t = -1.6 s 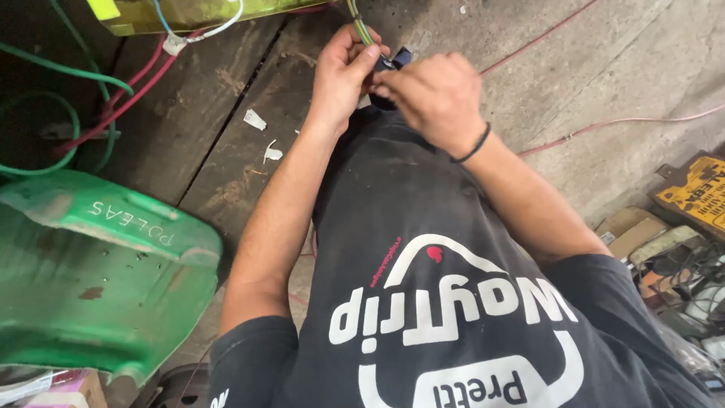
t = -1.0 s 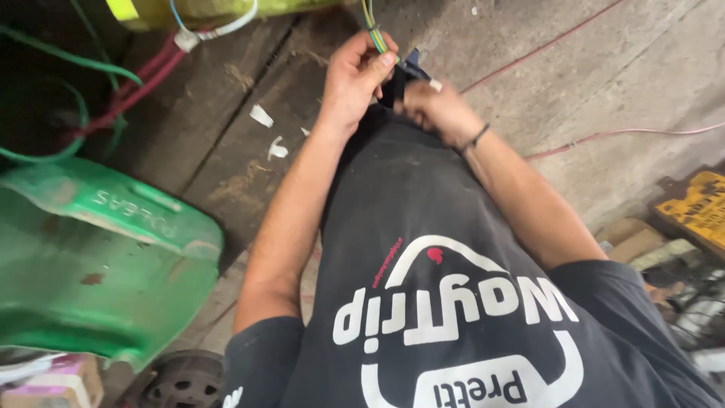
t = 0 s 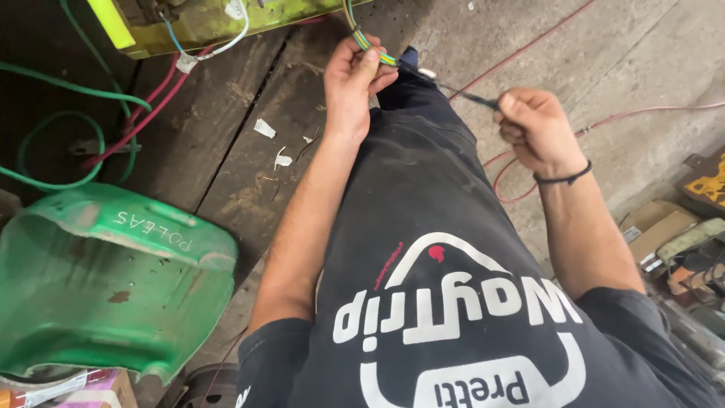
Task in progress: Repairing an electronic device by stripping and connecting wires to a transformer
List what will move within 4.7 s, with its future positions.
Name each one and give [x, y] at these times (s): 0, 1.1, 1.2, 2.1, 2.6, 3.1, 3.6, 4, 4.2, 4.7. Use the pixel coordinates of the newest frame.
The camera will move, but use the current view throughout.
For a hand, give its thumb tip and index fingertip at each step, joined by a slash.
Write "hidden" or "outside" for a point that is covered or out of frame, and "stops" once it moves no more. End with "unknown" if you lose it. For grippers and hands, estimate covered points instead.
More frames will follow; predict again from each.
bundle of green, yellow and blue wires: [362, 41] [356, 52] [358, 52] [363, 55] [362, 59] [345, 47] [346, 56] [348, 60] [345, 66] [335, 59]
black tape scrap with white tip: [419, 70] [405, 102] [403, 104] [412, 98] [430, 88] [541, 102] [493, 79] [502, 84] [494, 83] [515, 107]
short red wire end with splice: hidden hidden hidden hidden hidden [378, 104] [358, 111] [369, 113] [361, 117] [308, 84]
left hand: [376, 51]/[376, 42] [374, 64]/[371, 62] [375, 62]/[372, 62] [388, 65]/[390, 92] [389, 68]/[393, 97] [363, 57]/[366, 90] [347, 109]/[349, 85] [359, 107]/[357, 90] [348, 107]/[351, 102] [322, 91]/[332, 100]
right hand: [502, 101]/[499, 117] [504, 49]/[508, 22] [497, 70]/[485, 51] [424, 111]/[424, 123] [445, 76]/[445, 90] [549, 99]/[542, 110] [520, 82]/[508, 78] [516, 87]/[506, 85] [512, 86]/[501, 82] [522, 103]/[516, 99]

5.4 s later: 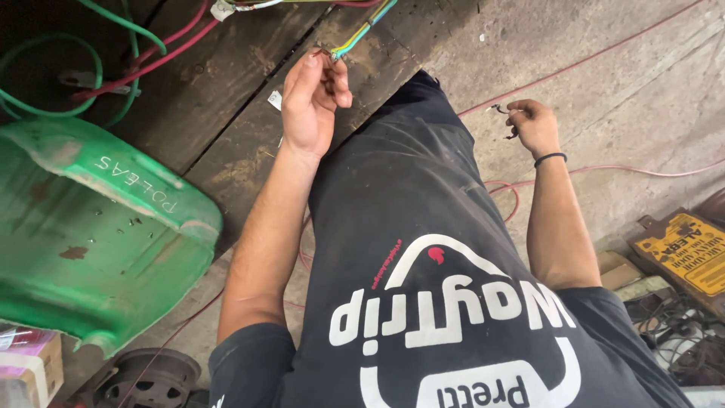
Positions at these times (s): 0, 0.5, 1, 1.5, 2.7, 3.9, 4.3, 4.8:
bundle of green, yellow and blue wires: [357, 36] [360, 43] [374, 57] [373, 61] [382, 40] [376, 53] [390, 47] [407, 38]
short red wire end with splice: [322, 53] [340, 83] [357, 111] [337, 105] hidden [338, 92] [368, 97] [406, 103]
left hand: [315, 56]/[333, 66] [320, 55]/[352, 69] [370, 95]/[380, 88] [351, 91]/[371, 107] [368, 81]/[366, 72] [351, 78]/[373, 83] [388, 87]/[387, 78] [400, 75]/[405, 73]
right hand: [514, 113]/[508, 108] [507, 124]/[505, 110] [504, 120]/[501, 110] [489, 104]/[489, 96] [379, 64]/[372, 63] [372, 63]/[372, 73] [390, 57]/[391, 63] [407, 53]/[423, 56]

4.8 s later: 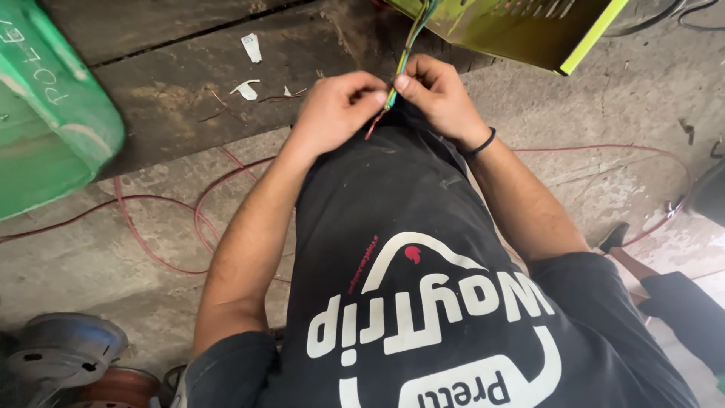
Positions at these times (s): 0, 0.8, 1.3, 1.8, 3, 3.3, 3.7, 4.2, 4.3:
bundle of green, yellow and blue wires: [401, 66] [394, 73] [381, 70] [379, 62] [380, 51] [381, 60] [374, 58] [383, 64] [381, 67]
blue-handled cutting pliers: hidden hidden hidden hidden outside outside [580, 123] [404, 113] [398, 110]
short red wire end with splice: [375, 122] [360, 116] [349, 111] [336, 89] [333, 78] [336, 84] [323, 76] [336, 88] [334, 93]
left hand: [381, 96]/[386, 95] [379, 110]/[393, 102] [329, 124]/[376, 105] [304, 93]/[359, 103] [330, 75]/[337, 76] [327, 75]/[341, 83] [331, 69]/[335, 78] [341, 83]/[340, 97] [342, 89]/[342, 99]
right hand: [396, 78]/[407, 88] [396, 82]/[394, 81] [388, 84]/[373, 76] [372, 70]/[365, 71] outside outside [560, 155]/[545, 145] [425, 145]/[403, 101] [417, 141]/[392, 92]

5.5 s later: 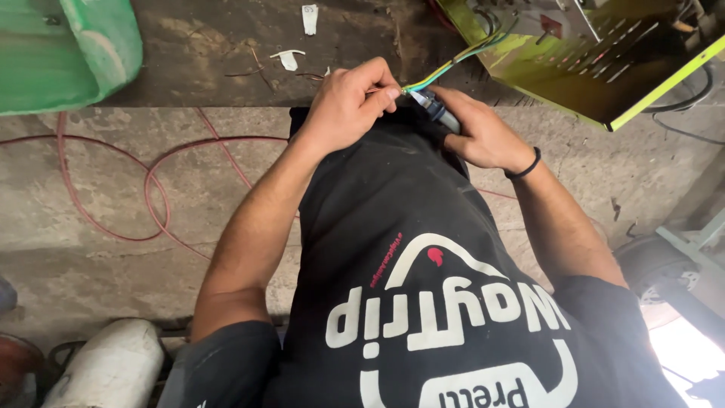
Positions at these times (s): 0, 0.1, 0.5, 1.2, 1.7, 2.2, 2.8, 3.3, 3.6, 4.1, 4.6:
bundle of green, yellow and blue wires: [436, 74] [437, 72] [436, 69] [439, 70] [430, 69] [436, 65] [435, 58] [435, 58] [435, 58] [440, 82] [450, 80]
blue-handled cutting pliers: [436, 110] [436, 108] [436, 107] [434, 110] [423, 109] [423, 110] [417, 112] [412, 90] [436, 89] stops
short red wire end with splice: [383, 90] [383, 90] [380, 87] [383, 90] [380, 67] [382, 72] [356, 60] [286, 29] [247, 11] stops
left hand: [392, 89]/[389, 95] [392, 92]/[389, 96] [390, 87]/[389, 92] [395, 89]/[391, 94] [391, 65]/[394, 99] [397, 75]/[387, 99] [368, 54]/[371, 96] [242, 28]/[220, 34] [390, 47]/[385, 57] [416, 103]/[412, 104] [420, 51]/[411, 66]
right hand: [452, 141]/[429, 88] [451, 138]/[428, 87] [451, 135]/[430, 93] [443, 135]/[444, 119] [428, 134]/[432, 121] [434, 143]/[417, 120] [426, 138]/[430, 123] [408, 102]/[435, 70] [432, 82]/[434, 68] [435, 98]/[423, 116] [469, 113]/[462, 125]

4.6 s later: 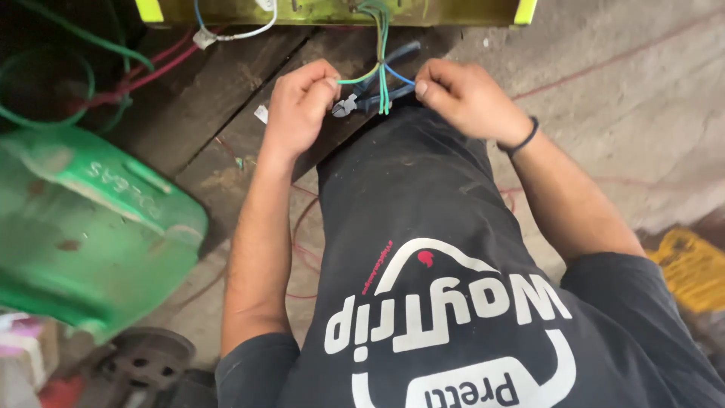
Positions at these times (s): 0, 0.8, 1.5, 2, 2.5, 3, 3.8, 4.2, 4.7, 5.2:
bundle of green, yellow and blue wires: [382, 74] [393, 73] [374, 67] [391, 62] [392, 68] [385, 71] [373, 67] [381, 77] stops
blue-handled cutting pliers: [376, 96] [376, 96] [376, 96] [376, 96] [376, 96] [376, 96] [376, 96] [376, 96] [402, 64] [453, 114]
left hand: [330, 85]/[334, 100] [376, 98]/[367, 100] [378, 95]/[389, 88] [397, 75]/[408, 64] [393, 82]/[401, 70] [385, 79]/[386, 70] [385, 79]/[386, 75] [394, 80]/[395, 81] [380, 80]/[391, 70] [392, 75]/[402, 74]
right hand: [419, 85]/[426, 95] [424, 74]/[436, 80] [392, 108]/[402, 105] [436, 68]/[451, 90] [408, 91]/[420, 64] [404, 84]/[409, 82] [393, 82]/[399, 83] [413, 82]/[417, 82] [377, 107]/[375, 73] [442, 150]/[427, 132]

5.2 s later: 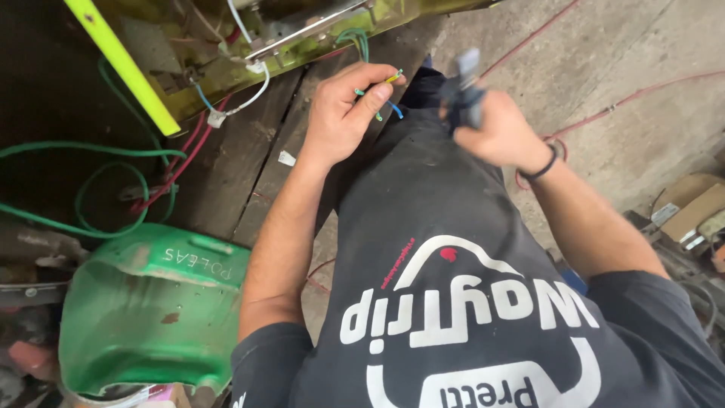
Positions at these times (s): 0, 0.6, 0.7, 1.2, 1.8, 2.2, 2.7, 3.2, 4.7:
blue-handled cutting pliers: [464, 93] [424, 84] [425, 84] [454, 77] [429, 84] [426, 84] [425, 82] [432, 84] [437, 82]
left hand: [389, 84]/[399, 78] [390, 86]/[393, 81] [392, 87]/[395, 83] [386, 94]/[398, 82] [393, 96]/[403, 87] [391, 96]/[403, 83] [392, 93]/[392, 95] [394, 97]/[402, 87] [398, 92]/[402, 83]
right hand: [464, 132]/[443, 119] [439, 110]/[425, 60] [439, 109]/[428, 67] [463, 104]/[450, 55] [460, 95]/[435, 42] [447, 81]/[431, 46] [452, 86]/[427, 36] [454, 79]/[444, 59] [461, 107]/[444, 55]

